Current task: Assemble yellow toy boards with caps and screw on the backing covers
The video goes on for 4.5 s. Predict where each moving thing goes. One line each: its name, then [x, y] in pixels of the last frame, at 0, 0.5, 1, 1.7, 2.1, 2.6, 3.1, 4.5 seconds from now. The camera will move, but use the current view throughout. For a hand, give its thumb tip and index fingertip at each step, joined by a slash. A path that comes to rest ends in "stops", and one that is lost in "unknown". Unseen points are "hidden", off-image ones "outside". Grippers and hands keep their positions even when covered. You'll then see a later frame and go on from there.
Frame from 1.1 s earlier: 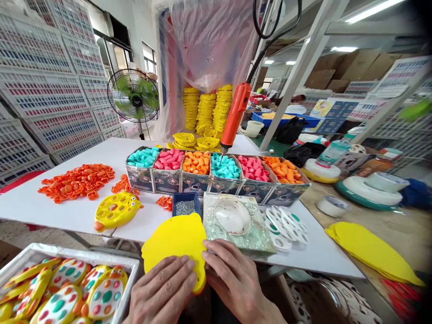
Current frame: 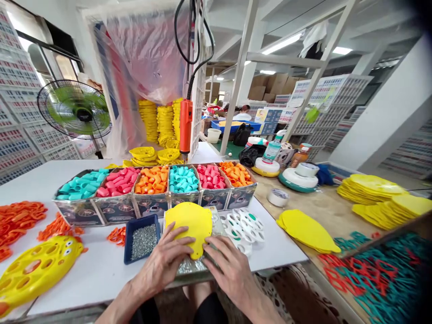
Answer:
orange electric screwdriver: [186, 127] [186, 127] [179, 130] [211, 141] [197, 170] [195, 184] [200, 187] [205, 203]
left hand: [184, 253]/[194, 255] [158, 273]/[166, 266] [146, 246]/[147, 248] [148, 240]/[153, 241] [183, 257]/[181, 248] [190, 254]/[188, 247] [188, 254]/[188, 241] [193, 242]/[196, 220]
right hand: [208, 258]/[201, 249] [196, 170]/[208, 148] [180, 143]/[186, 132] [200, 152]/[208, 139] [184, 172]/[190, 157] [179, 189]/[186, 171] [182, 192]/[188, 176] [189, 216]/[193, 206]

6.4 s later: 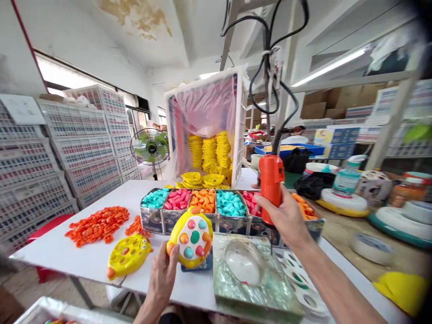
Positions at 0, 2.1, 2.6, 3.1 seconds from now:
orange electric screwdriver: [271, 189] hidden hidden [241, 165]
yellow duck toy shell with holes: [129, 254] [129, 254] [130, 255] [138, 259]
left hand: [177, 248]/[178, 255] outside [123, 277]/[129, 258] [136, 286]/[138, 268]

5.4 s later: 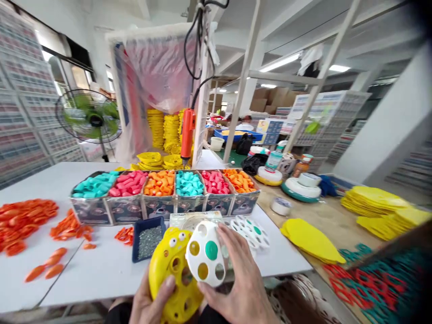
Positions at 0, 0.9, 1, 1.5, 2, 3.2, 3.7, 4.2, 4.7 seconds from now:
yellow duck toy shell with holes: [175, 274] [175, 277] [173, 277] [170, 272] [170, 272] [165, 282] [167, 281] [162, 283] [162, 284]
white perforated disc with green center: [207, 253] [189, 281] [187, 282] [180, 277] [178, 277] [162, 294] [158, 294] [154, 295] [165, 287]
left hand: [177, 274]/[165, 250] [177, 280]/[164, 254] [175, 278]/[162, 253] [166, 267]/[158, 250] [161, 264]/[157, 253] [167, 303]/[142, 253] [169, 314]/[157, 260] [173, 323]/[146, 257] [157, 313]/[154, 275]
right hand: [203, 278]/[219, 229] [195, 286]/[198, 251] [192, 287]/[194, 252] [186, 297]/[194, 247] [178, 302]/[189, 246] [185, 270]/[181, 266] [180, 275]/[178, 264] [177, 287]/[179, 265] [186, 276]/[182, 261]

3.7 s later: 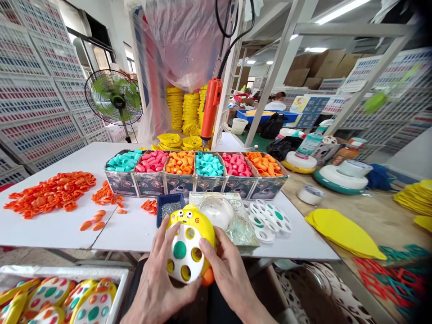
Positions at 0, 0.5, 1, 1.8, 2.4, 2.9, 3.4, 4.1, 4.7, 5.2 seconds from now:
yellow duck toy shell with holes: [190, 243] [185, 244] [186, 244] [186, 258] [174, 258] [125, 294] [98, 303] [96, 313] [112, 318] [108, 322]
white perforated disc with green center: [182, 251] [178, 251] [187, 247] [185, 266] [175, 265] [125, 305] [101, 308] [98, 319] outside outside
small orange crest cap: [121, 211] [121, 211] [121, 211] [121, 211] [121, 211] [121, 211] [119, 216] [100, 250] [112, 270] [119, 279]
left hand: [190, 267]/[179, 225] [194, 274]/[170, 222] [182, 265]/[177, 237] [171, 250]/[174, 238] [156, 252]/[159, 239] [109, 275]/[116, 258] [82, 282]/[92, 267] [84, 288]/[96, 270] [117, 290]/[121, 276] [118, 309]/[125, 287]
right hand: [202, 240]/[198, 231] [198, 249]/[199, 233] [206, 241]/[202, 230] [208, 247]/[205, 234] [194, 251]/[192, 232] [150, 251]/[150, 242] [115, 219]/[118, 218] [96, 255]/[97, 252] [113, 272]/[105, 273] [113, 285]/[108, 286]

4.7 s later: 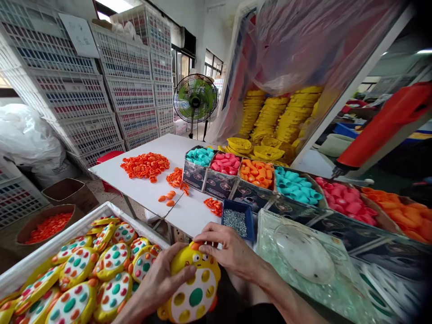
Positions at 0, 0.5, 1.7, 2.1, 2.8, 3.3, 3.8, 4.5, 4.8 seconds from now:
yellow duck toy shell with holes: [192, 286] [192, 289] [184, 283] [177, 266] [160, 255] [163, 252] [174, 256] [177, 266] [179, 268]
white perforated disc with green center: [195, 296] [194, 305] [183, 295] [178, 272] [161, 262] [164, 254] [177, 257] [179, 269] [181, 271]
small orange crest cap: [195, 245] [202, 257] [185, 249] [175, 226] [157, 226] [157, 219] [167, 220] hidden hidden
orange beak cap: hidden hidden hidden hidden hidden [165, 197] [166, 229] [174, 234] [177, 237]
left hand: [196, 265]/[194, 253] [199, 282]/[203, 266] [177, 271]/[179, 252] [167, 252]/[171, 237] [148, 246]/[141, 241] [153, 240]/[152, 232] [164, 245]/[168, 234] [167, 251]/[166, 234] [169, 253]/[169, 234]
right hand: [197, 248]/[190, 245] [199, 260]/[192, 258] [187, 250]/[183, 250] [176, 222]/[173, 227] [165, 187]/[167, 184] [163, 195]/[166, 195] [168, 231]/[170, 229] [175, 239]/[170, 228] [171, 239]/[169, 231]

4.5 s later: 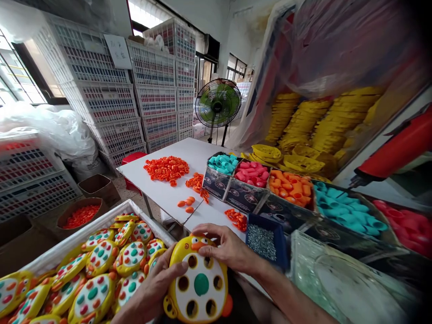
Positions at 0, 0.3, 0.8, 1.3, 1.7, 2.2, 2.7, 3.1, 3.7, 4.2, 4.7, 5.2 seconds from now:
yellow duck toy shell with holes: [199, 280] [201, 282] [188, 257] [171, 258] [166, 269] [167, 268] [176, 277] [183, 290] [187, 303] [194, 261] [224, 282] outside
white perforated disc with green center: [201, 284] [203, 287] [187, 258] [167, 256] [162, 268] [164, 268] [172, 275] [180, 289] [187, 310] [189, 259] [220, 285] outside
small orange crest cap: hidden hidden hidden hidden [195, 280] [194, 281] hidden hidden hidden hidden [245, 247] [277, 258]
orange beak cap: [197, 245] [200, 248] [204, 235] [190, 256] [185, 277] [185, 279] [193, 291] [201, 312] outside [214, 254] [239, 257] [277, 276]
orange oval foot cap: [182, 203] [182, 203] [182, 203] [182, 203] [182, 203] [178, 203] [174, 239] [181, 250] [193, 265] [175, 231] [192, 271] outside
left hand: [189, 262]/[186, 241] [192, 264]/[189, 242] [170, 253]/[173, 226] [163, 238]/[164, 230] [161, 246]/[164, 236] [165, 246]/[170, 239] [175, 253]/[181, 246] [185, 265]/[190, 255] [194, 288]/[196, 275] [184, 241]/[180, 230] [199, 254]/[200, 242] [270, 284]/[258, 260]
right hand: [198, 251]/[192, 237] [195, 249]/[192, 240] [200, 228]/[201, 217] [192, 245]/[192, 245] [194, 208]/[190, 206] [180, 204]/[176, 207] [176, 244]/[169, 241] [183, 254]/[176, 254] [190, 272]/[190, 268] [216, 250]/[215, 232] [255, 287]/[245, 248] [321, 313]/[291, 267]

